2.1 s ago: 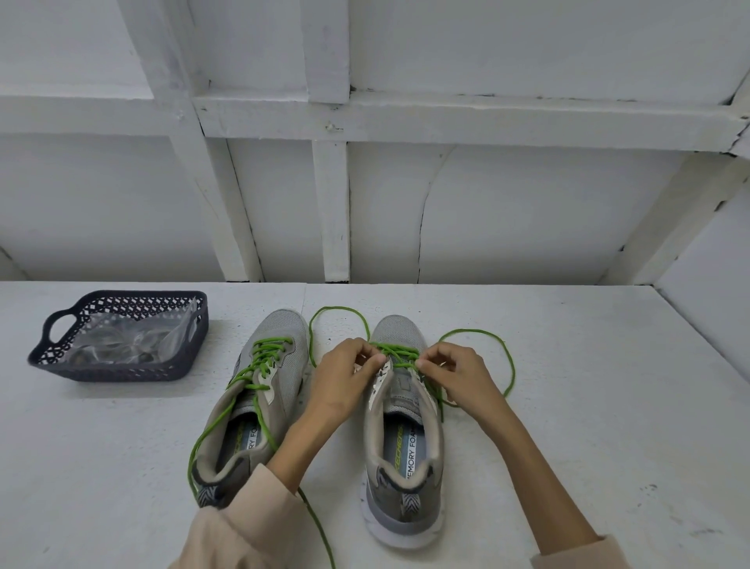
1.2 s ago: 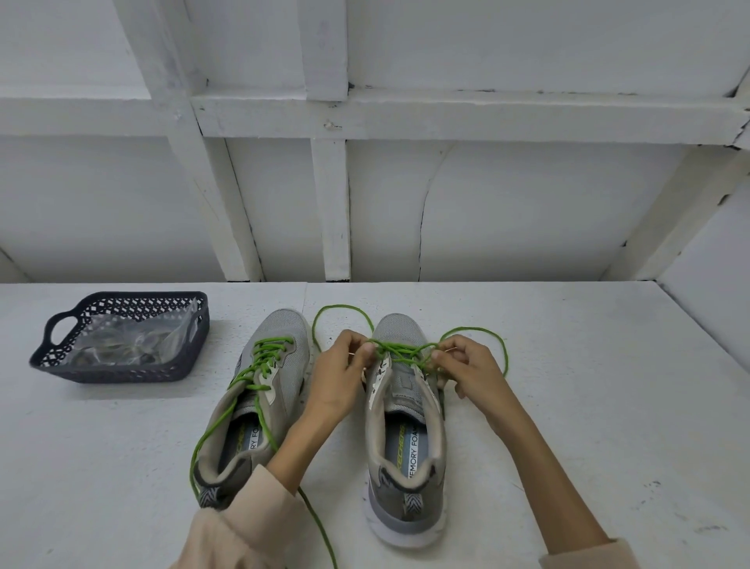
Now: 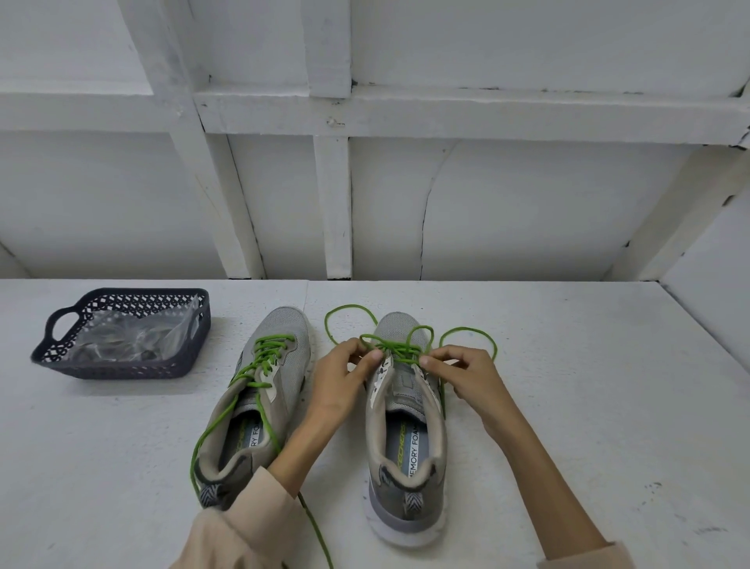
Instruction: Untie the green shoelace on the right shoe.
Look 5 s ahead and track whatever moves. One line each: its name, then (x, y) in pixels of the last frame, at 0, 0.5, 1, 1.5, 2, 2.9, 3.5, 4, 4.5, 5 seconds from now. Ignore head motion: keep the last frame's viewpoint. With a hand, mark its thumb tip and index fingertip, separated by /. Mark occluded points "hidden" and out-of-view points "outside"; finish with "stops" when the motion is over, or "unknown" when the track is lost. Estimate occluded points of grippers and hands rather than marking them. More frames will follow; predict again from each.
left hand: (380, 350)/(377, 361) (385, 351)/(382, 361) (360, 339)/(363, 350) (363, 341)/(363, 355) (377, 350)/(376, 361) (378, 349)/(379, 359) (351, 339)/(353, 345) (371, 347)/(373, 354) (381, 353)/(381, 356) (364, 346)/(366, 352)
right hand: (422, 357)/(421, 357) (419, 358)/(420, 365) (441, 345)/(438, 351) (441, 342)/(440, 352) (425, 354)/(427, 363) (422, 354)/(428, 372) (454, 340)/(451, 357) (454, 337)/(444, 353) (436, 361)/(432, 355) (457, 340)/(453, 347)

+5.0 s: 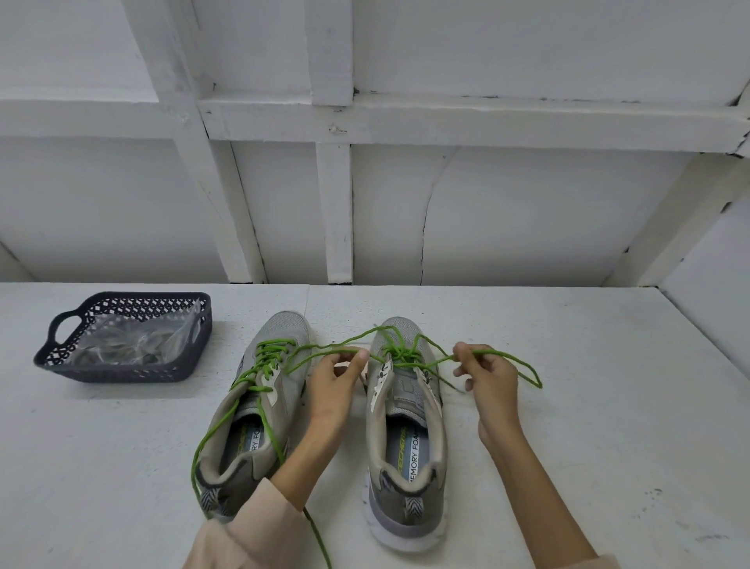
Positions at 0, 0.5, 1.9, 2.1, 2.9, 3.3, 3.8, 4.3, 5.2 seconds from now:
left hand: (364, 350)/(367, 356) (365, 345)/(366, 352) (383, 355)/(382, 351) (386, 349)/(383, 353) (381, 344)/(380, 349) (378, 339)/(377, 347) (377, 341)/(371, 341) (390, 349)/(380, 354) (381, 342)/(371, 354)
right hand: (457, 345)/(454, 351) (445, 351)/(440, 359) (416, 358)/(414, 357) (417, 354)/(417, 360) (432, 353)/(430, 355) (431, 355)/(429, 360) (430, 354)/(431, 357) (415, 359)/(420, 360) (427, 350)/(432, 366)

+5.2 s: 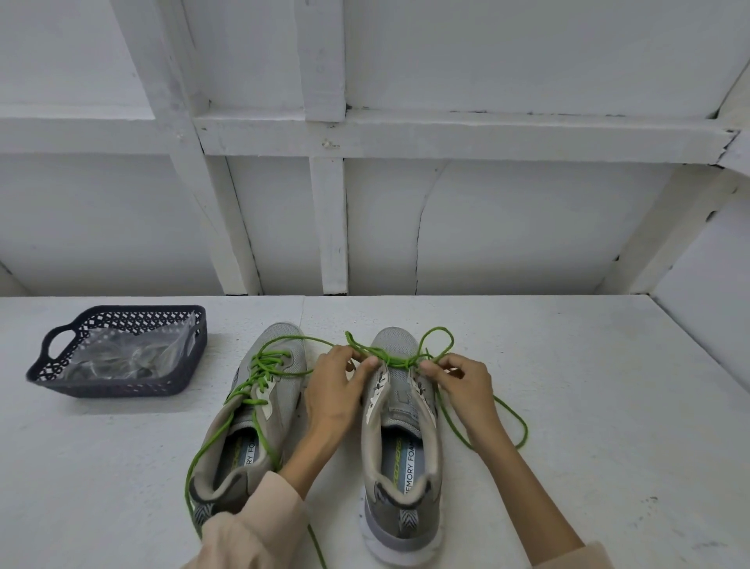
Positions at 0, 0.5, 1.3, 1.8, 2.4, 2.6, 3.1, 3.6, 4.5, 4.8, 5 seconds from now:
left hand: (375, 353)/(365, 365) (382, 359)/(373, 369) (378, 358)/(370, 367) (368, 352)/(366, 361) (373, 353)/(368, 364) (369, 352)/(365, 363) (359, 351)/(360, 357) (354, 346)/(352, 355) (361, 349)/(358, 360) (339, 341)/(339, 349) (374, 358)/(370, 370)
right hand: (421, 360)/(427, 376) (408, 372)/(415, 372) (416, 366)/(420, 376) (425, 359)/(431, 375) (427, 359)/(430, 370) (426, 358)/(429, 371) (439, 355)/(439, 370) (444, 354)/(442, 373) (429, 355)/(430, 377) (451, 353)/(450, 370) (417, 364)/(420, 382)

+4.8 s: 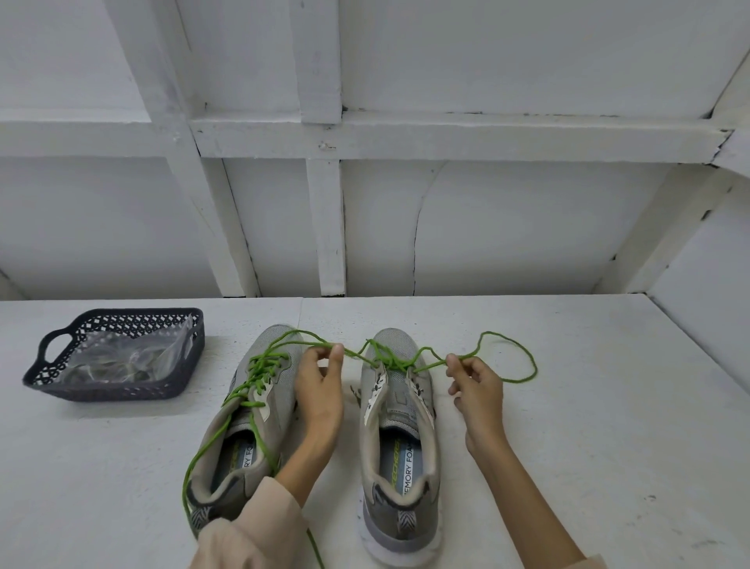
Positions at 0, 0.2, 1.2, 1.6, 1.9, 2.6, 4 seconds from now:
left hand: (337, 343)/(337, 350) (372, 359)/(368, 371) (358, 349)/(363, 359) (374, 354)/(376, 354) (379, 340)/(369, 344) (379, 353)/(375, 353) (342, 334)/(342, 344)
right hand: (448, 353)/(448, 371) (415, 365)/(418, 382) (416, 370)/(415, 364) (412, 363)/(410, 362) (413, 354)/(414, 358) (407, 363)/(416, 365) (453, 344)/(449, 350)

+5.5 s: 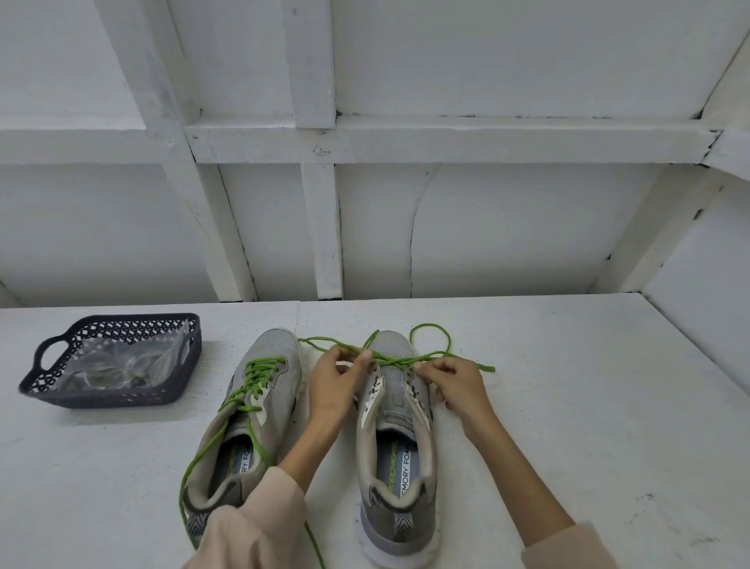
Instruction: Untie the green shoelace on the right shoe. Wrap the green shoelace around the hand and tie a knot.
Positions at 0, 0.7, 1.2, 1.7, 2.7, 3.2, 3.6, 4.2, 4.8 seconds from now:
green shoelace: (395, 360) (392, 359) (392, 358) (393, 361) (393, 361) (391, 360) (383, 345) (387, 334) (372, 369)
left hand: (368, 350)/(363, 359) (364, 353)/(360, 363) (341, 339)/(342, 350) (361, 348)/(357, 355) (343, 345)/(343, 354) (316, 337)/(323, 345) (367, 327)/(368, 337) (408, 350)/(424, 367) (389, 308)/(424, 343)
right hand: (416, 364)/(420, 373) (416, 359)/(419, 369) (439, 350)/(439, 362) (418, 356)/(419, 366) (442, 350)/(440, 363) (446, 355)/(446, 365) (387, 343)/(390, 338) (404, 289)/(407, 289) (382, 341)/(390, 332)

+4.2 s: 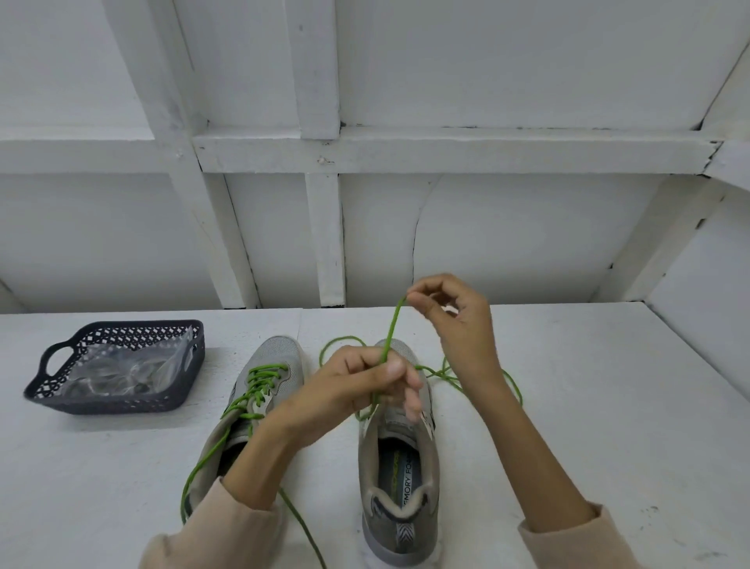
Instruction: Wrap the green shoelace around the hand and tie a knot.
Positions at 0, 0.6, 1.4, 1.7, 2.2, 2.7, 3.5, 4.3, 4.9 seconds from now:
green shoelace: (389, 343) (374, 377) (451, 368) (392, 350) (370, 360) (370, 366) (390, 391) (401, 395) (385, 364)
left hand: (410, 359)/(426, 376) (392, 317)/(426, 352) (369, 292)/(372, 328) (399, 349)/(414, 385) (370, 328)/(407, 326) (383, 330)/(406, 322) (410, 358)/(446, 362) (392, 315)/(459, 378) (366, 289)/(439, 336)
right hand: (406, 298)/(409, 297) (384, 350)/(392, 341) (368, 376)/(361, 392) (397, 323)/(425, 320) (378, 376)/(375, 408) (374, 391)/(374, 421) (403, 345)/(407, 361) (403, 346)/(433, 360) (392, 418)/(395, 441)

